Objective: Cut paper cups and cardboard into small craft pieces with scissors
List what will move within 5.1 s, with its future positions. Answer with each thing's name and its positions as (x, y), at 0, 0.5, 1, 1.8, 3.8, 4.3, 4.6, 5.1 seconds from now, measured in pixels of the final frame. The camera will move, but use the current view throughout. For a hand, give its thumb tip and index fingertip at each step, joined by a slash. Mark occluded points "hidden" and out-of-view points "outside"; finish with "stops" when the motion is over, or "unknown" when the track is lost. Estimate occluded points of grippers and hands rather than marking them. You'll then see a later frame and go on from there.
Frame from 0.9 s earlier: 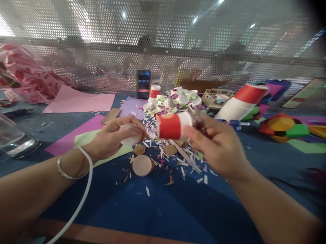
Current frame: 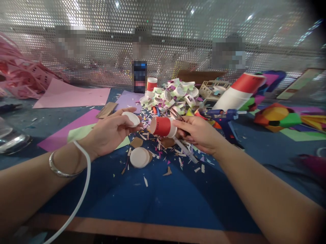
red and white paper cup: (163, 127) (168, 124) (168, 124) (168, 124) hidden (247, 80) stops
white paper cup base: (130, 120) (140, 123) (142, 128) (145, 131) (138, 128) (139, 128) (141, 126) (146, 124)
small metal scissors: (178, 118) (187, 118) (174, 123) (167, 123) hidden hidden (208, 89) (163, 128)
left hand: (134, 122)/(137, 110) (139, 130)/(150, 107) (148, 139)/(153, 113) (153, 139)/(156, 121) (138, 117)/(148, 120) (140, 114)/(146, 122) (139, 112)/(149, 114) (144, 119)/(149, 112)
right hand: (171, 120)/(182, 129) (177, 118)/(186, 125) (169, 123)/(171, 122) (161, 127)/(165, 122) unknown

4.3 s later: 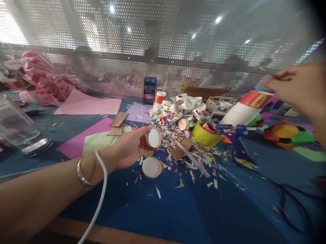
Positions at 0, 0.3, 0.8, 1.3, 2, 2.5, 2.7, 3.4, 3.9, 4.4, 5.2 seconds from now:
white paper cup base: (153, 138) (156, 136) (161, 135) (164, 137) (167, 141) (167, 143) (167, 144) (167, 143) (166, 142) stops
small metal scissors: hidden (219, 106) (179, 139) (176, 143) (176, 146) (177, 148) (177, 149) (179, 149) (177, 148) stops
left hand: (155, 125)/(160, 133) (155, 124)/(163, 126) (160, 130)/(165, 124) (169, 142)/(168, 129) (173, 146)/(171, 134) (173, 150)/(173, 138) (175, 150)/(172, 140) (175, 150)/(172, 141) (176, 148)/(171, 138) (176, 149)/(170, 138) (175, 148)/(167, 139)

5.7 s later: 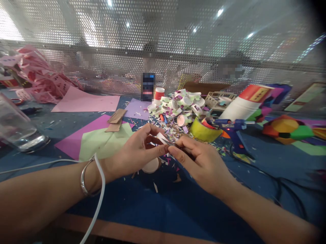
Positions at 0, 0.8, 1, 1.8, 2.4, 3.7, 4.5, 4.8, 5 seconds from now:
white paper cup base: (162, 138) (161, 137) (160, 136) (160, 134) (161, 135) (158, 132) (161, 134) stops
left hand: (173, 147)/(164, 136) (172, 146)/(162, 132) (172, 145)/(162, 130) (167, 139)/(163, 128) (169, 141)/(165, 130) (165, 136)/(163, 126) (167, 140)/(165, 127) stops

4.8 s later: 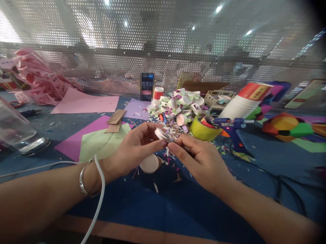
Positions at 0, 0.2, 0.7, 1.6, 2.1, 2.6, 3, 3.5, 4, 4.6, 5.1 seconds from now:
white paper cup base: (161, 135) (161, 134) (160, 135) (160, 134) (162, 136) (164, 139) (165, 140) (157, 129) (154, 126) (162, 132) (162, 134)
left hand: (169, 141)/(165, 128) (168, 140)/(165, 128) (169, 140)/(165, 129) (169, 138)/(164, 130) (169, 142)/(167, 131) (172, 148)/(170, 130) (173, 148)/(170, 131) (164, 134)/(161, 122) (159, 129)/(159, 119) (167, 138)/(165, 125) (170, 139)/(167, 128)
right hand: (169, 145)/(180, 159) (169, 145)/(180, 159) (170, 145)/(182, 158) (169, 141)/(179, 155) (171, 138)/(176, 149) (168, 143)/(171, 149) (170, 143)/(171, 149) (172, 140)/(174, 145) (170, 140)/(170, 143) (168, 143)/(174, 152) (170, 143)/(179, 156)

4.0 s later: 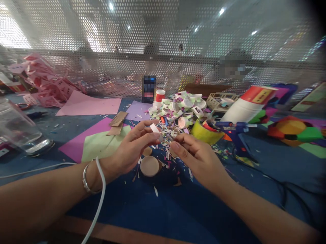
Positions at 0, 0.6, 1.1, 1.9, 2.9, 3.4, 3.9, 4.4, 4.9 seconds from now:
white paper cup base: (154, 129) (162, 135) (163, 138) (164, 138) (163, 139) (168, 146) (158, 146) (152, 135) (157, 142)
small metal scissors: (172, 138) (171, 141) (172, 142) (172, 143) (174, 137) (187, 139) (181, 137) (170, 135) (167, 138)
left hand: (160, 133)/(159, 122) (167, 141)/(166, 128) (170, 143)/(167, 131) (170, 144)/(166, 132) (170, 147)/(170, 131) (170, 146)/(165, 130) (165, 145)/(160, 135) (157, 130)/(154, 125) (163, 136)/(160, 133)
right hand: (170, 144)/(171, 146) (168, 147)/(174, 156) (170, 147)/(179, 160) (170, 149)/(179, 163) (171, 140)/(175, 149) (172, 143)/(180, 143) (170, 141)/(177, 143) (168, 141)/(171, 145) (167, 142)/(170, 146)

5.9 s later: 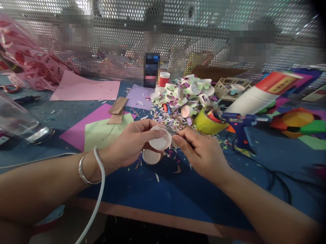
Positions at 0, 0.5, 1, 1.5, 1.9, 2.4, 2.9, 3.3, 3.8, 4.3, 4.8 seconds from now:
white paper cup base: (160, 138) (159, 141) (158, 142) (158, 145) (158, 144) (158, 147) (154, 129) (155, 124) (165, 137) (168, 139) (169, 139)
small metal scissors: (173, 134) (173, 136) (173, 136) (173, 138) (172, 137) (170, 138) (179, 126) (181, 126) (177, 131) (180, 133) (181, 134)
left hand: (168, 129)/(162, 132) (167, 135)/(163, 136) (168, 137)/(164, 138) (172, 140)/(162, 141) (173, 142)/(163, 143) (174, 145)/(164, 145) (161, 119)/(163, 125) (159, 115)/(163, 119) (164, 135)/(167, 127) (168, 135)/(168, 132) (149, 149)/(151, 148)
right hand: (174, 137)/(178, 146) (174, 140)/(181, 149) (173, 141)/(180, 149) (172, 143)/(179, 149) (172, 143)/(179, 150) (170, 141)/(181, 152) (177, 132)/(181, 140) (176, 132)/(184, 140) (171, 137)/(177, 141) stops

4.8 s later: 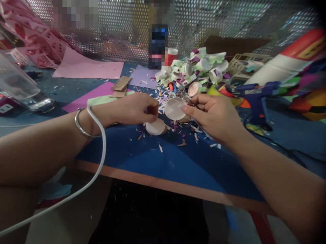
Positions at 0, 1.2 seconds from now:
white paper cup base: (155, 127) (165, 109)
left hand: (153, 120)/(156, 118) (165, 105)/(170, 91)

